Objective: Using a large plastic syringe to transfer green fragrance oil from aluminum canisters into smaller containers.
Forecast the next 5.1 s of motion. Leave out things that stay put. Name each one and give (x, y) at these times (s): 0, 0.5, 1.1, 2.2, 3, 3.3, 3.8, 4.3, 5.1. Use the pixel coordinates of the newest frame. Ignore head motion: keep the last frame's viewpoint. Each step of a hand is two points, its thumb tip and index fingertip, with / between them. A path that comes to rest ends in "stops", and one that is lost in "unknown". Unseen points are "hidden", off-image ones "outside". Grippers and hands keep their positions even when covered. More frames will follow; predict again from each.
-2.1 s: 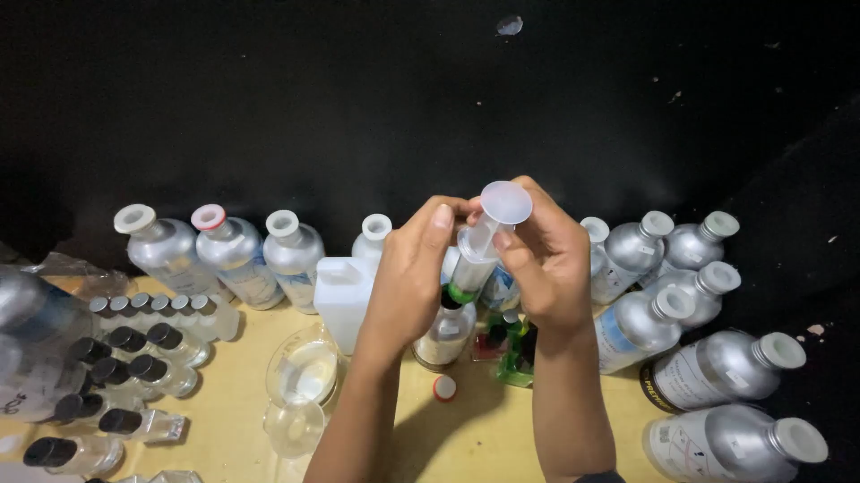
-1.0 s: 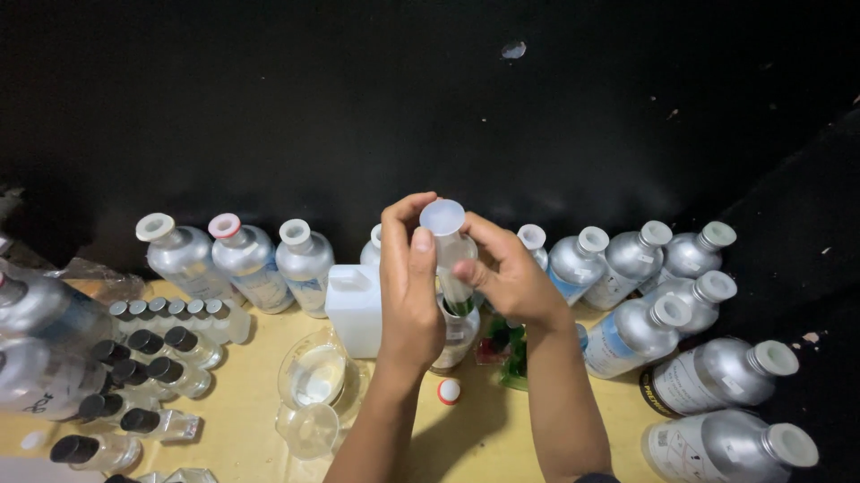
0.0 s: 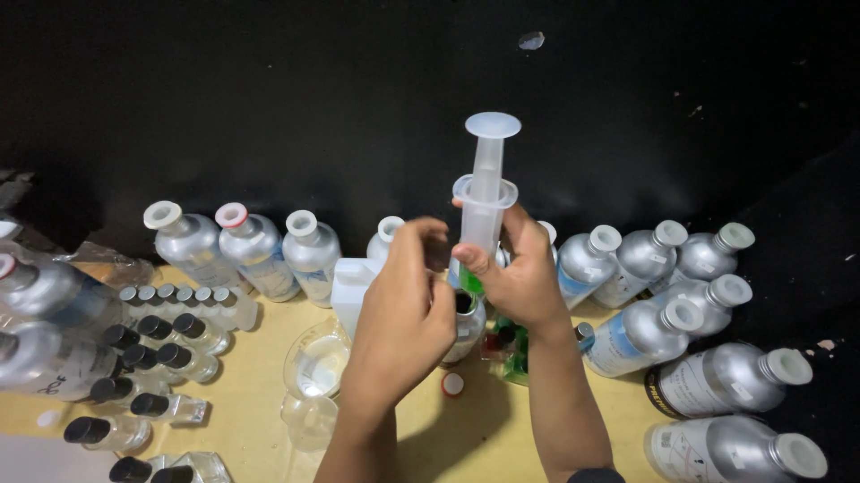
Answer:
large plastic syringe with tube: (481, 219) (540, 215) (498, 348) (573, 269) (466, 304) (451, 315) (454, 312) (475, 293) (451, 272)
small clear plastic measuring cup: (312, 421) (312, 421) (312, 421) (312, 421) hidden hidden hidden (376, 408) (384, 385)
left hand: (434, 281)/(444, 232) (461, 325)/(470, 307) (452, 317)/(466, 305) (477, 305)/(477, 308) (455, 398)/(429, 367) (416, 415)/(403, 369) (336, 453)/(337, 378) (377, 433)/(374, 400) (403, 403)/(402, 341)
right hand: (456, 247)/(460, 202) (493, 246)/(504, 202) (472, 349)/(460, 317) (489, 308)/(520, 247) (443, 348)/(449, 309) (436, 358)/(487, 334) (439, 357)/(477, 332) (445, 333)/(444, 301) (439, 308)/(431, 244)

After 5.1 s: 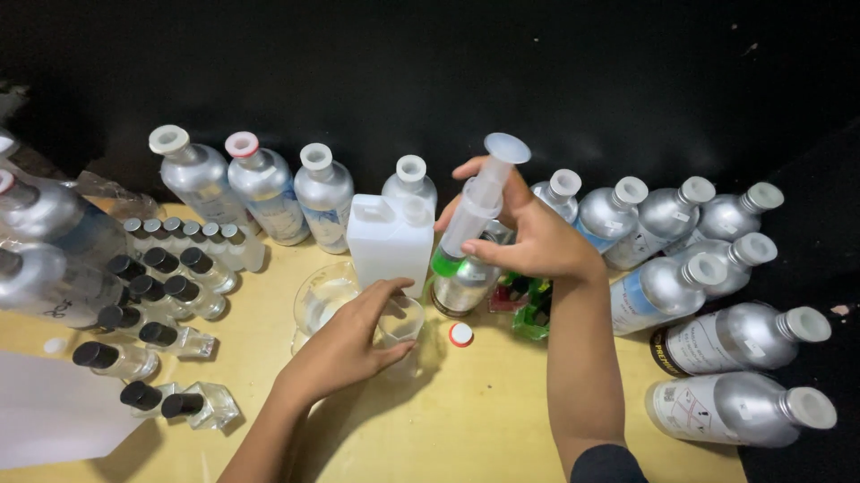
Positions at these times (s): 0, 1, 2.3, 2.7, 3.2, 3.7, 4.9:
large plastic syringe with tube: (476, 209) (468, 225) (519, 197) (443, 242) (457, 259) (463, 270) (457, 262)
small clear plastic measuring cup: (398, 326) (406, 341) (394, 339) (403, 312) (422, 315) (423, 315) (419, 309)
left hand: (414, 346)/(415, 287) (421, 338)/(435, 313) (406, 362)/(425, 300) (431, 341)/(416, 271) (451, 339)/(428, 279) (447, 340)/(425, 273) (429, 337)/(428, 270)
right hand: (460, 246)/(456, 179) (471, 226)/(456, 170) (552, 175)/(542, 151) (495, 206)/(426, 231) (502, 213)/(431, 265) (506, 227)/(439, 273) (508, 204)/(427, 237)

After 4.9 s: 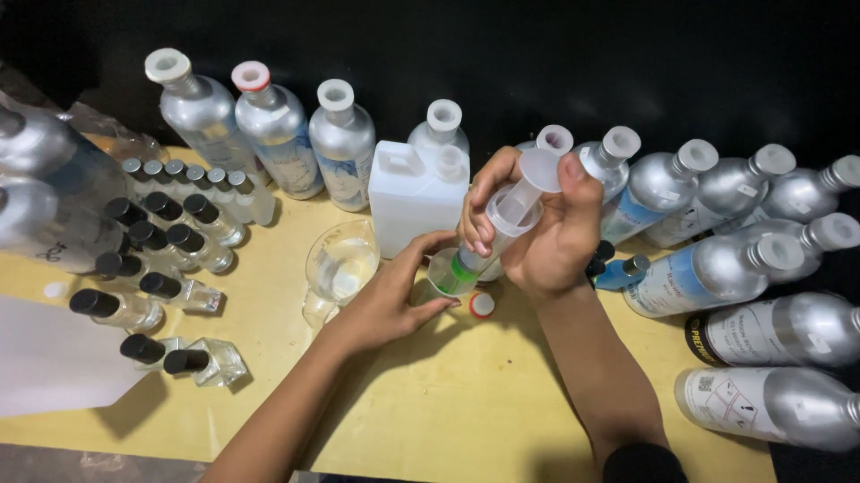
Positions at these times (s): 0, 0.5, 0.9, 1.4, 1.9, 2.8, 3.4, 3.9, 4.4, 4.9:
large plastic syringe with tube: (501, 224) (505, 228) (503, 226) (513, 219) (538, 204) (540, 211) stops
left hand: (453, 307)/(457, 232) (452, 304)/(460, 234) (452, 306)/(460, 234) (460, 309)/(465, 245) (459, 294)/(457, 279) (459, 295)/(460, 283) stops
right hand: (573, 155)/(466, 192) (565, 167)/(485, 199) (571, 166)/(476, 191) (589, 155)/(488, 182) (646, 143)/(545, 171) (623, 156)/(534, 176) (635, 151)/(539, 176) (635, 161)/(531, 191) stops

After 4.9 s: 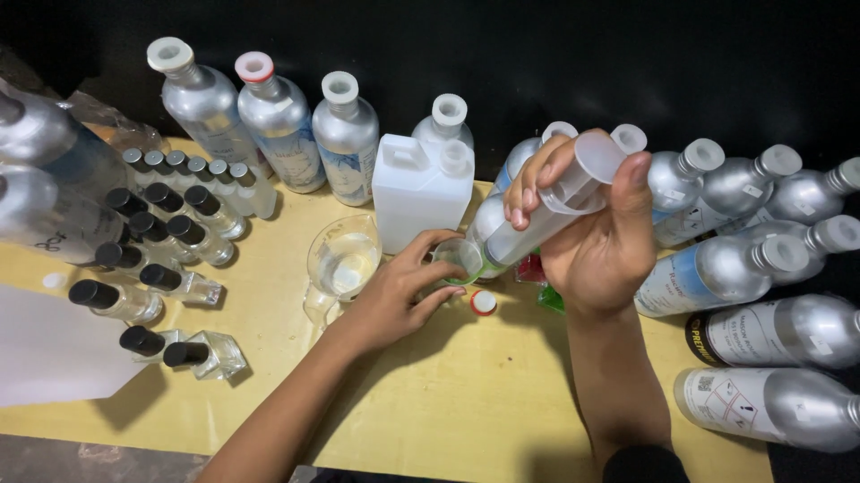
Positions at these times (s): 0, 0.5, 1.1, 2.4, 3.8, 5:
large plastic syringe with tube: (546, 212) (564, 192) (612, 188) (608, 314) (812, 222) (718, 107)
left hand: (462, 291)/(466, 278) (464, 287)/(463, 263) (454, 279)/(453, 262) (451, 286)/(463, 280) (508, 221)/(519, 202) (509, 225)/(514, 215)
right hand: (645, 157)/(544, 189) (678, 136)/(572, 165) (764, 139)/(634, 158) (702, 338)/(598, 334) outside (856, 30)/(717, 43)

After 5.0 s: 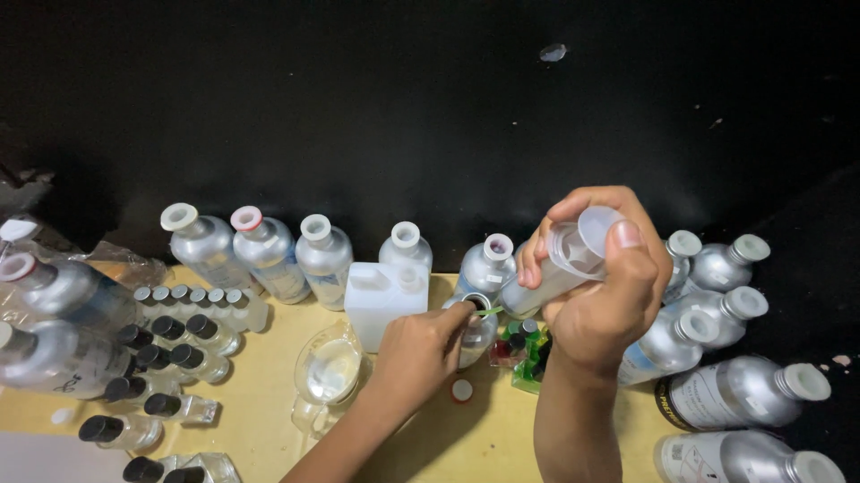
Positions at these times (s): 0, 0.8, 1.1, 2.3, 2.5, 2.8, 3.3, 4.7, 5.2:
large plastic syringe with tube: (556, 268) (591, 276) (580, 267) (651, 373) (621, 350) (615, 337) (609, 338) (475, 273) (479, 277)
left hand: (466, 325)/(470, 315) (465, 323)/(473, 311) (465, 323)/(475, 308) (410, 317)/(420, 305) (390, 300)/(402, 302) (391, 295)/(403, 297) (405, 287)/(418, 287) (403, 286)/(418, 273) (407, 290)/(420, 274)
right hand: (615, 228)/(552, 223) (703, 261)/(588, 194) (679, 233)/(570, 186) (791, 443)/(752, 361) (750, 413)/(728, 331) (740, 397)/(718, 317) (727, 406)/(711, 321) (556, 286)/(495, 253) (559, 298)/(496, 253)

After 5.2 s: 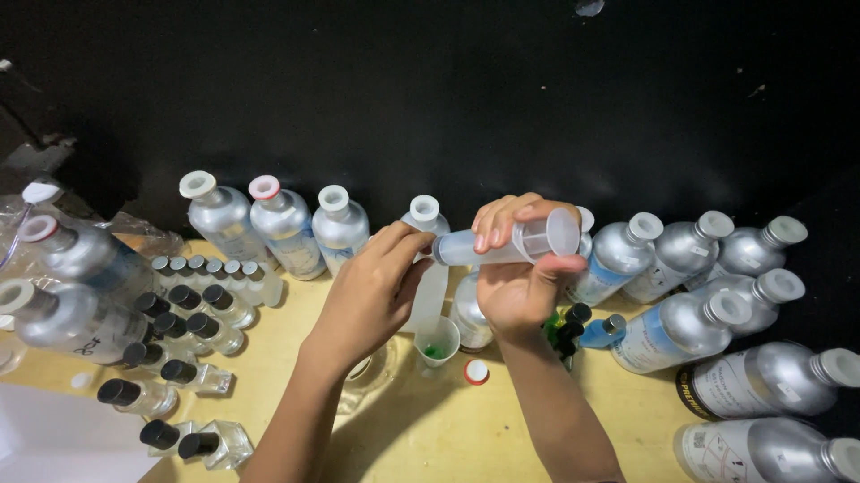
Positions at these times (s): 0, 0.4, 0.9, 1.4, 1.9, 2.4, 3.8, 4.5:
large plastic syringe with tube: (503, 243) (506, 242) (505, 245) (512, 241) (511, 239) (517, 231) (621, 280) (571, 243)
left hand: (425, 260)/(439, 244) (427, 257)/(441, 244) (425, 255)/(441, 243) (425, 254)/(443, 243) (425, 254)/(441, 244) (426, 252)/(437, 241) (422, 344)/(428, 340) (421, 339)/(395, 355)
right hand: (588, 264)/(520, 219) (592, 264)/(522, 225) (592, 276)/(517, 232) (600, 264)/(508, 234) (605, 265)/(500, 237) (621, 245)/(514, 225) (763, 231)/(651, 257) (686, 206)/(575, 224)

